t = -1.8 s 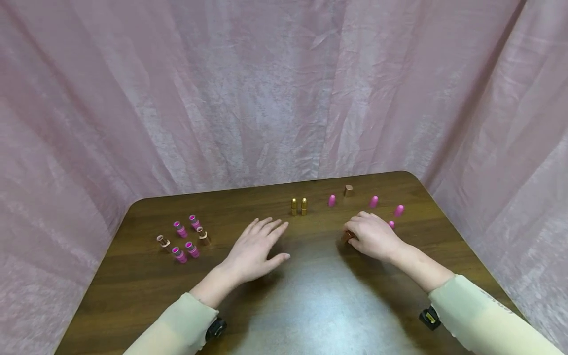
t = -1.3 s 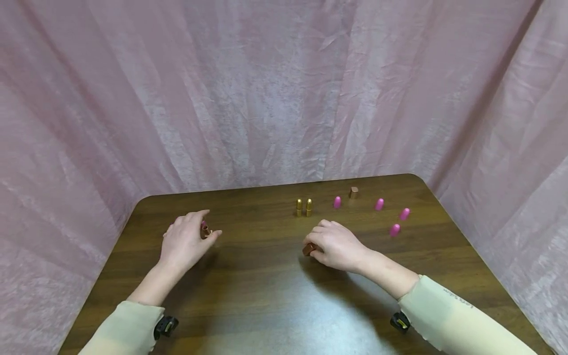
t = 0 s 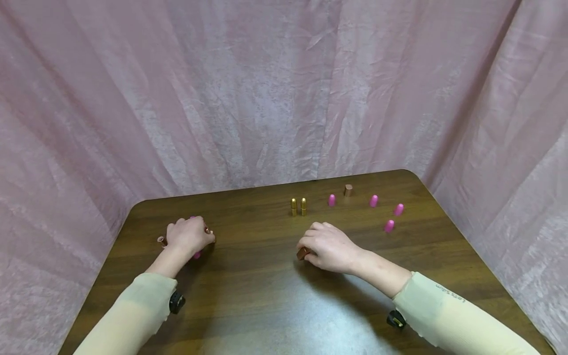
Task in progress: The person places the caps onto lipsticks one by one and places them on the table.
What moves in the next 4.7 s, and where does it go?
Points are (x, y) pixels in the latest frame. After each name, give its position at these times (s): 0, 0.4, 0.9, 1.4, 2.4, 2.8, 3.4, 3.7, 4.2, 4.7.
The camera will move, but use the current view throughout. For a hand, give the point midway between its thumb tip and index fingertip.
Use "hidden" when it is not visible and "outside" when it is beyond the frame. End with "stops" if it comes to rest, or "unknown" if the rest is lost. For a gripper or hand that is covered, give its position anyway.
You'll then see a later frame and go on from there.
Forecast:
rose-gold lipstick cap: (303, 252) (315, 249) (324, 249) (328, 248) (330, 247) (329, 242) (323, 235) (314, 236) (304, 241) (301, 243)
rose-gold lipstick base: (209, 233) (254, 239) (264, 246) (264, 247) (264, 246) (261, 249) (269, 245) (272, 246) (276, 248) (278, 248)
left hand: (207, 238) (251, 242) (264, 250) (265, 252) (265, 252) (264, 254) (265, 250) (269, 246) (275, 249) (277, 249)
right hand: (300, 253) (311, 250) (319, 251) (325, 249) (327, 248) (325, 243) (318, 235) (310, 236) (300, 241) (297, 243)

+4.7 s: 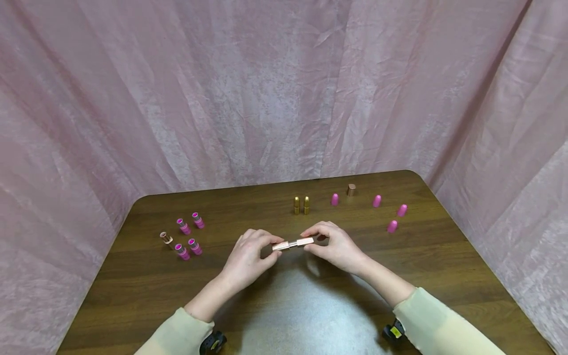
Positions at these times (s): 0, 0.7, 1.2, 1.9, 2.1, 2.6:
rose-gold lipstick cap: (304, 242) (300, 247) (299, 247) (286, 241) (273, 235) (274, 217)
rose-gold lipstick base: (281, 246) (283, 248) (282, 250) (273, 245) (265, 240) (268, 225)
left hand: (280, 247) (281, 247) (283, 250) (275, 246) (268, 241) (269, 226)
right hand: (300, 241) (295, 245) (295, 246) (300, 240) (307, 238) (321, 235)

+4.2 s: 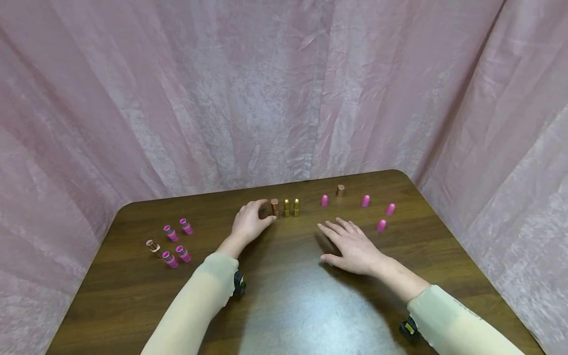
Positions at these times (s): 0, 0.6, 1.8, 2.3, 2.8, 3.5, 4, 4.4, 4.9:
pink lipstick cap: (382, 226) (382, 226) (382, 226) (381, 226) (380, 226) (370, 231) (332, 237) (305, 243) (292, 245)

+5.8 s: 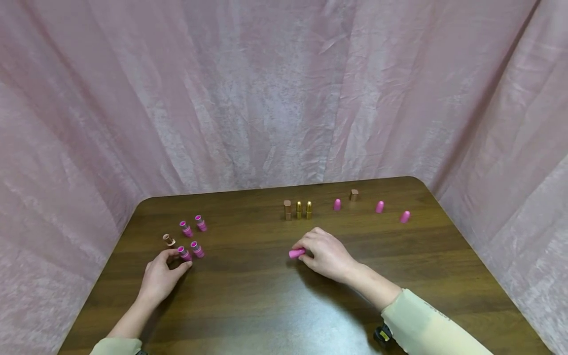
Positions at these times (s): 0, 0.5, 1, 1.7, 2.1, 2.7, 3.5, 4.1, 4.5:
pink lipstick cap: (296, 253) (298, 254) (308, 247) (326, 237) (323, 238) (313, 240) (303, 245) stops
pink lipstick base: (185, 254) (185, 256) (174, 258) (227, 251) (255, 248) (276, 246) (282, 249) stops
left hand: (184, 257) (185, 257) (176, 258) (226, 252) (254, 248) (273, 247) (280, 249) stops
right hand: (294, 253) (295, 254) (305, 247) (322, 238) (319, 239) (309, 241) (299, 246) stops

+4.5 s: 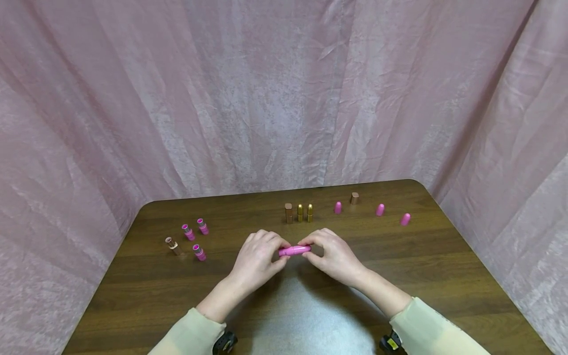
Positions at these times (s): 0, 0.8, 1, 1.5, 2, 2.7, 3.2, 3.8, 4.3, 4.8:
pink lipstick cap: (303, 249) (302, 249) (302, 252) (292, 244) (275, 218) (277, 211) stops
pink lipstick base: (287, 251) (288, 251) (287, 253) (285, 248) (275, 224) (279, 219) stops
left hand: (285, 252) (288, 252) (287, 253) (285, 248) (273, 225) (276, 219) (269, 208) (286, 216) (323, 245) (358, 263)
right hand: (299, 250) (298, 251) (296, 252) (292, 245) (309, 247) (318, 248) (324, 248) (355, 233) (383, 218) (398, 214)

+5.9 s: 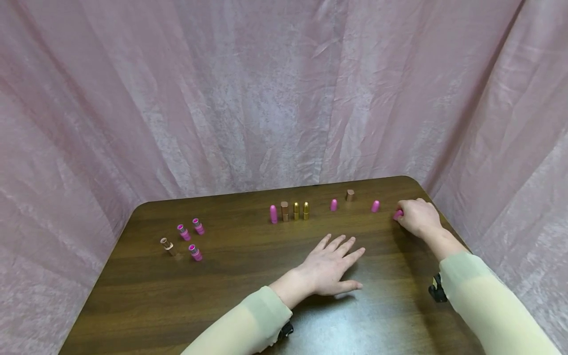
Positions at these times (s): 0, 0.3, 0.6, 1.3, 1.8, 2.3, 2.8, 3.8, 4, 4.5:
pink lipstick cap: (399, 214) (389, 217) (375, 224) (331, 237) (295, 245) (291, 254) (298, 250) (303, 240) (300, 240) (296, 244)
pink lipstick base: (195, 253) (195, 253) (195, 253) (195, 253) (195, 253) (195, 251) (201, 249) (262, 245) (268, 245) (272, 247)
left hand: (360, 265) (347, 260) (324, 256) (238, 243) (188, 248) (195, 252) (201, 250) (263, 246) (269, 246) (274, 248)
right hand: (393, 216) (383, 218) (370, 223) (327, 238) (292, 246) (287, 255) (295, 250) (299, 240) (296, 241) (291, 244)

